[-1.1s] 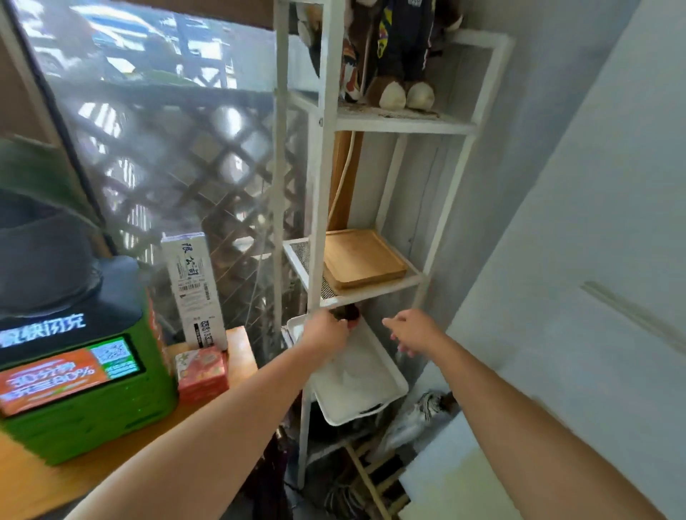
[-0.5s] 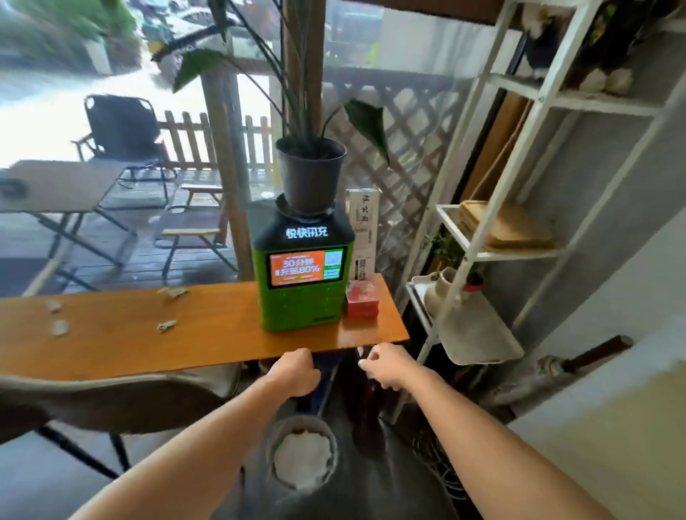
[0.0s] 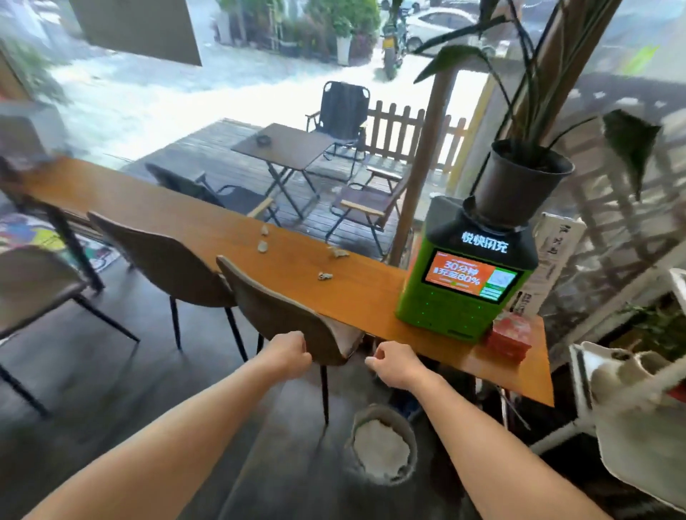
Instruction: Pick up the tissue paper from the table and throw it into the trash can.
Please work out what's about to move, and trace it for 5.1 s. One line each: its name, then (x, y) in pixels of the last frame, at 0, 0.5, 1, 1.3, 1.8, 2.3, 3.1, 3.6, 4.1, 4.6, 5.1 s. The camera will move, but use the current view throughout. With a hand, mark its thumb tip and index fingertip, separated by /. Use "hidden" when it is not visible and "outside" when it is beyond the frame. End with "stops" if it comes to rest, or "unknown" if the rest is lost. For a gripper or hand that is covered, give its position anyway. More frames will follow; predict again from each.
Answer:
long crumpled white tissue: (339, 253) (339, 253) (339, 253) (339, 253) (339, 253) (339, 253) (339, 253) (333, 254) (331, 251) (329, 246) (342, 284)
left hand: (307, 352)/(305, 353) (283, 298)/(279, 298) (277, 249)/(274, 251) (271, 241)/(267, 244) (266, 244)/(263, 236) (261, 248)/(262, 249) (256, 232)/(260, 231) (271, 225)/(268, 224) (268, 238)/(271, 241) (299, 230)/(301, 233) (326, 267)/(330, 268)
right hand: (365, 356)/(373, 365) (308, 300)/(316, 304) (305, 264)/(310, 269) (313, 250)/(317, 254) (316, 268)/(324, 266) (313, 272)/(313, 271) (318, 246)/(322, 248) (327, 251)/(338, 251) (335, 259)/(333, 262) (329, 246)/(327, 247) (336, 283)/(341, 281)

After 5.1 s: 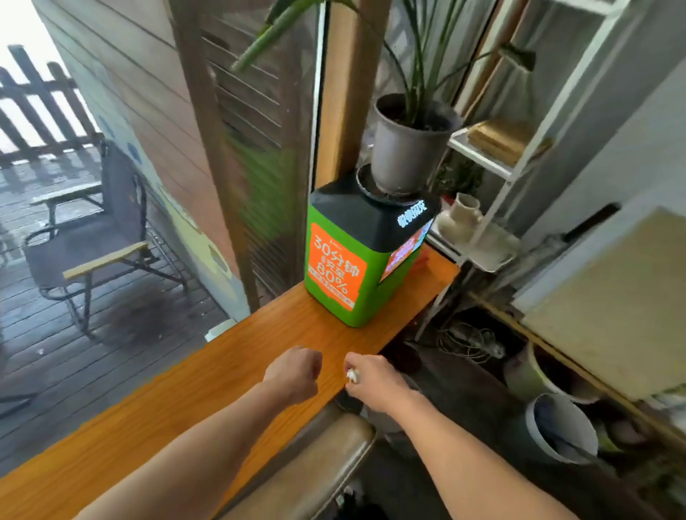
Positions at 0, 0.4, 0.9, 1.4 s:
long crumpled white tissue: (352, 374) (463, 393) hidden hidden
left hand: (305, 381)/(316, 376) (426, 384)/(438, 386) (423, 396)/(425, 386) (397, 401)/(398, 394)
right hand: (346, 381)/(347, 373) (460, 401)/(457, 386) (442, 400)/(439, 387) (407, 404)/(407, 392)

